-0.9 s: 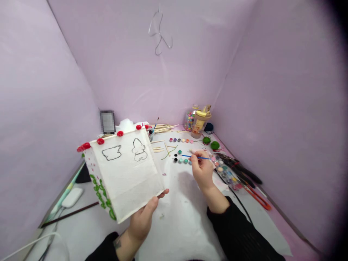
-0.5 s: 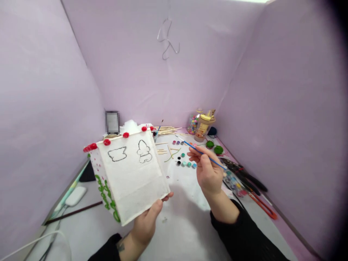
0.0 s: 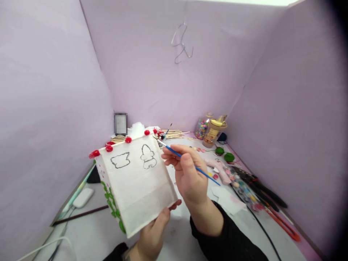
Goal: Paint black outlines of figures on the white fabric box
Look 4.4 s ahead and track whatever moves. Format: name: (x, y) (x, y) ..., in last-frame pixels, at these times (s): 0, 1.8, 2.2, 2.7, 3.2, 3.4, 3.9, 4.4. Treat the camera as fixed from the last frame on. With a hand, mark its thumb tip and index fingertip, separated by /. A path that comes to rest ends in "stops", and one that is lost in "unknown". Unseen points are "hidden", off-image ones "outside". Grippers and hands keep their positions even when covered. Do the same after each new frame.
thin blue paintbrush: (188, 162) (203, 182) (208, 181) (216, 166) (202, 167) stops
left hand: (164, 206)/(174, 202) (166, 208)/(171, 202) (164, 208)/(174, 204) (166, 208)/(174, 204) (169, 211)/(175, 206) (169, 211)/(175, 211) (165, 211)/(172, 208) (168, 210)/(174, 206)
right hand: (180, 154)/(175, 149) (165, 169)/(164, 175) (169, 169)/(166, 175) (204, 164)/(203, 165) (194, 167)/(192, 169) (193, 167)/(191, 169) (194, 168)/(192, 169) (194, 168)/(194, 169)

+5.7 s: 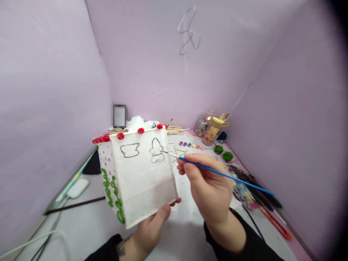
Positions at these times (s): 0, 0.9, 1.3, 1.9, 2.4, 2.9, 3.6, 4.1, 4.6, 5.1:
thin blue paintbrush: (216, 172) (209, 188) (207, 188) (207, 186) (211, 185) (206, 189) (203, 187) stops
left hand: (168, 201)/(176, 198) (167, 205)/(175, 207) (166, 206)/(174, 204) (166, 205)/(168, 191) (166, 205)/(171, 195) (165, 206)/(169, 197) (165, 205)/(167, 191) (165, 206)/(166, 191) (165, 203)/(166, 188) (165, 205)/(163, 187)
right hand: (185, 165)/(184, 160) (167, 165)/(165, 171) (167, 166)/(163, 171) (165, 167)/(162, 173) (167, 168)/(166, 174) (171, 170)/(168, 170) (168, 169)/(165, 169) (169, 167)/(167, 168) (168, 170)/(165, 171) (169, 170)/(166, 173)

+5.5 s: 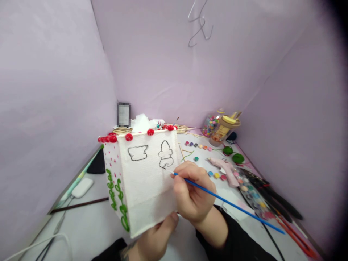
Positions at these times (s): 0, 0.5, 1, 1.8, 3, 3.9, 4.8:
white fabric box with red flowers: (143, 181) (142, 177) (141, 172) (137, 176) (133, 179) (134, 178) (146, 181)
thin blue paintbrush: (223, 199) (273, 181) (222, 163) (211, 163) (203, 160) (204, 162) (237, 180)
left hand: (172, 210)/(175, 196) (173, 210)/(182, 206) (171, 206)/(178, 203) (169, 212)/(177, 209) (163, 219)/(169, 213) (163, 216)/(170, 212) (176, 209)/(183, 209)
right hand: (179, 176)/(177, 180) (226, 155)/(225, 151) (211, 164)/(208, 162) (201, 165)/(198, 165) (196, 163)/(196, 166) (197, 166)/(195, 167) (193, 164)/(193, 161)

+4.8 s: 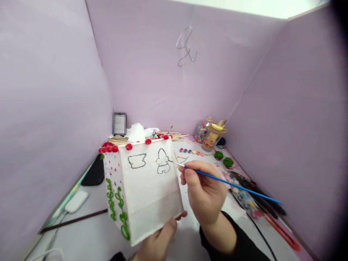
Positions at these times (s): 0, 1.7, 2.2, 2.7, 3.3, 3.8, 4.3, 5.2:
thin blue paintbrush: (223, 181) (213, 181) (215, 181) (213, 181) (213, 180) (216, 179) (218, 179) (216, 186)
right hand: (187, 170)/(187, 167) (177, 170)/(172, 171) (178, 169)/(173, 171) (178, 169)/(172, 171) (179, 169)/(174, 170) (180, 168)/(175, 169) (183, 171)/(185, 172) (182, 174)/(178, 176)

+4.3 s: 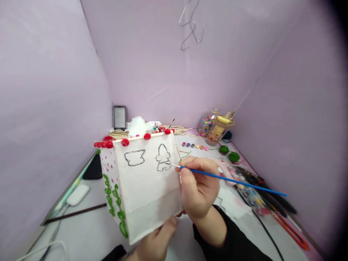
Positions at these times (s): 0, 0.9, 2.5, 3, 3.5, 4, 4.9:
thin blue paintbrush: (225, 178) (222, 186) (217, 193) (221, 194) (221, 207) (213, 211) (215, 210)
left hand: (170, 216)/(178, 211) (169, 214)/(176, 208) (169, 214)/(178, 211) (169, 215)/(178, 211) (167, 213)/(174, 204) (167, 213)/(175, 208) (168, 212)/(176, 212)
right hand: (185, 168)/(186, 169) (182, 172)/(178, 174) (174, 175)/(176, 181) (177, 174)/(178, 182) (175, 175)/(174, 183) (170, 177)/(169, 186) (170, 178)/(169, 186)

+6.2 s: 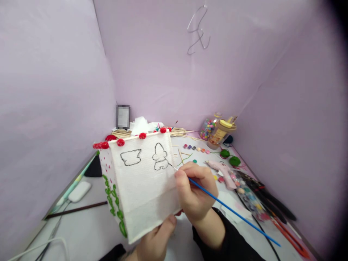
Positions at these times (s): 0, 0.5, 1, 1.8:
thin blue paintbrush: (222, 203) (217, 200) (220, 200) (225, 191)

